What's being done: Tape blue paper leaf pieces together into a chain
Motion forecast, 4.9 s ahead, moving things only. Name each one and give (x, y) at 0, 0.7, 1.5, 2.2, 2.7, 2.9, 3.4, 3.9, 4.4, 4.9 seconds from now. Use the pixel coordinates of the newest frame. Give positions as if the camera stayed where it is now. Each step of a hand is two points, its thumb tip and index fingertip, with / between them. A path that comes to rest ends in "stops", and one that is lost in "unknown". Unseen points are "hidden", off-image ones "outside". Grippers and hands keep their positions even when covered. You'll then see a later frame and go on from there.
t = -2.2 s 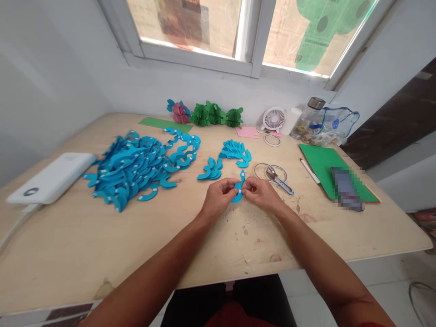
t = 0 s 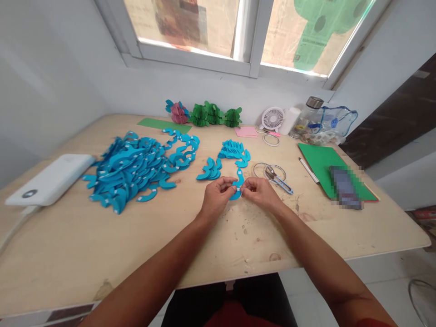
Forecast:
left hand: (238, 187)/(238, 182) (240, 192)/(242, 191) (239, 191)/(241, 188) (238, 187)/(237, 183) (235, 186)/(233, 178) (237, 187)/(236, 181) (239, 188)/(238, 188) (239, 189)/(241, 192) stops
right hand: (242, 192)/(243, 195) (251, 183)/(250, 188) (274, 173)/(274, 175) (275, 172)/(274, 174) (242, 187)/(243, 189) (242, 186)/(241, 187) (242, 185)/(242, 188) (240, 187)/(241, 191) stops

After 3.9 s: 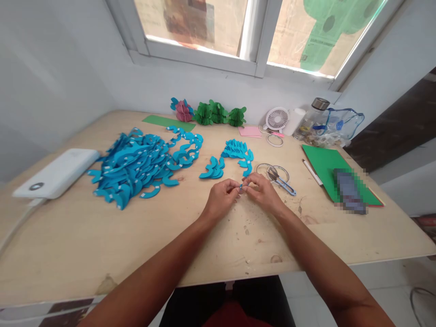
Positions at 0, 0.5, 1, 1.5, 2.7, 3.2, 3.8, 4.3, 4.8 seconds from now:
small metal thread snips: (282, 183) (282, 183) (282, 183) (282, 183) (282, 183) (282, 183) (282, 183) (279, 175) (280, 170)
left hand: (243, 189)/(244, 192) (240, 190)/(243, 193) (241, 191)/(244, 193) (241, 189)/(241, 192) (245, 185)/(242, 186) (241, 180)/(235, 172) (239, 182)/(235, 179) (239, 184)/(235, 183) (241, 188)/(238, 189)
right hand: (243, 187)/(244, 191) (243, 188)/(243, 191) (243, 189)/(244, 190) (243, 186)/(242, 188) (247, 180)/(247, 187) (240, 188)/(246, 194) (244, 183)/(250, 195) (276, 176)/(278, 175) (277, 176)/(279, 176)

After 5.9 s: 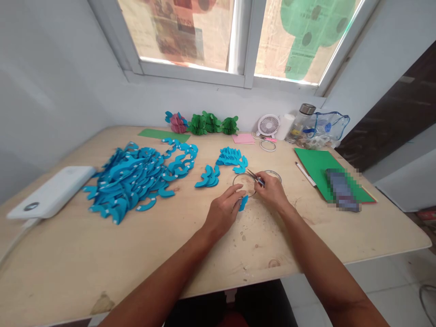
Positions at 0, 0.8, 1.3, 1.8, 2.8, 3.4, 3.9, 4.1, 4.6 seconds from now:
short chain of blue paper leaves: (243, 203) (226, 194) stops
small metal thread snips: (257, 179) (251, 181) (249, 180) stops
thin roll of white tape: (244, 185) (231, 178) (231, 177) (232, 177) (233, 179) (235, 182) stops
left hand: (241, 200)/(250, 195) (232, 188)/(234, 189) (232, 188)/(233, 188) (234, 189)/(235, 189) (234, 189)/(234, 188) (234, 191)/(235, 179) stops
right hand: (257, 184)/(253, 180) (248, 181)/(247, 189) (246, 183)/(244, 189) (243, 185)/(242, 191) (243, 185)/(244, 192) (244, 183)/(246, 192) (242, 185)/(244, 191) stops

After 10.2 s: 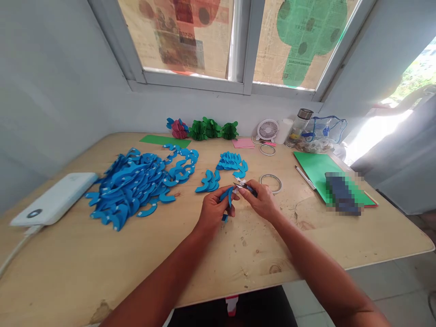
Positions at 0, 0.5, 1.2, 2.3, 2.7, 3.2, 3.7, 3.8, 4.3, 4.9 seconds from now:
small metal thread snips: (246, 187) (244, 188) (243, 189) (248, 185) (245, 189) (244, 189) (247, 187) (247, 186) (251, 184) (272, 175)
thin roll of white tape: (237, 186) (235, 185) (235, 183) (232, 183) (234, 184) (234, 184) (235, 185) (234, 185) (239, 188) (265, 182)
right hand: (240, 191)/(244, 195) (239, 192)/(241, 196) (238, 193)/(238, 194) (242, 189)/(244, 193) (240, 192)/(241, 194) (240, 191)/(243, 198) (241, 189)/(245, 192) (243, 187)/(246, 191) (245, 190)/(244, 182) (273, 182)/(270, 176)

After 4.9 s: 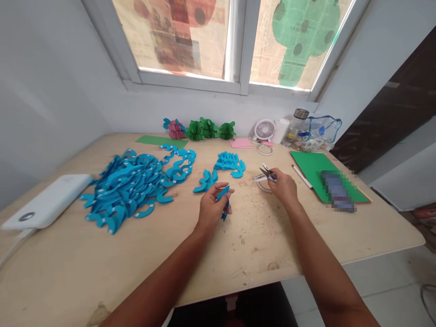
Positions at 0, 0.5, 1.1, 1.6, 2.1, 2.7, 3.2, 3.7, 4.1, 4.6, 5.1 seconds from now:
small metal thread snips: (270, 174) (270, 178) (250, 185) (240, 192) (240, 194) (240, 196) (243, 196) (251, 188) (260, 182) stops
left hand: (232, 191)/(229, 185) (233, 194)/(234, 192) (231, 191)/(231, 188) (231, 191)/(231, 189) (228, 197)/(231, 191) (229, 196)/(231, 196) (231, 196)/(234, 199) (231, 190)/(226, 192) (233, 193)/(228, 197) (236, 195)/(233, 196) (237, 197)/(233, 199)
right hand: (270, 181)/(268, 175) (272, 185)/(268, 176) (253, 191)/(248, 185) (246, 196)/(241, 189) (244, 198)/(241, 194) (241, 200)/(239, 195) (247, 197)/(245, 195) (256, 191)/(254, 188) (260, 185)/(261, 182) (244, 189)/(239, 189) (241, 194)/(239, 199)

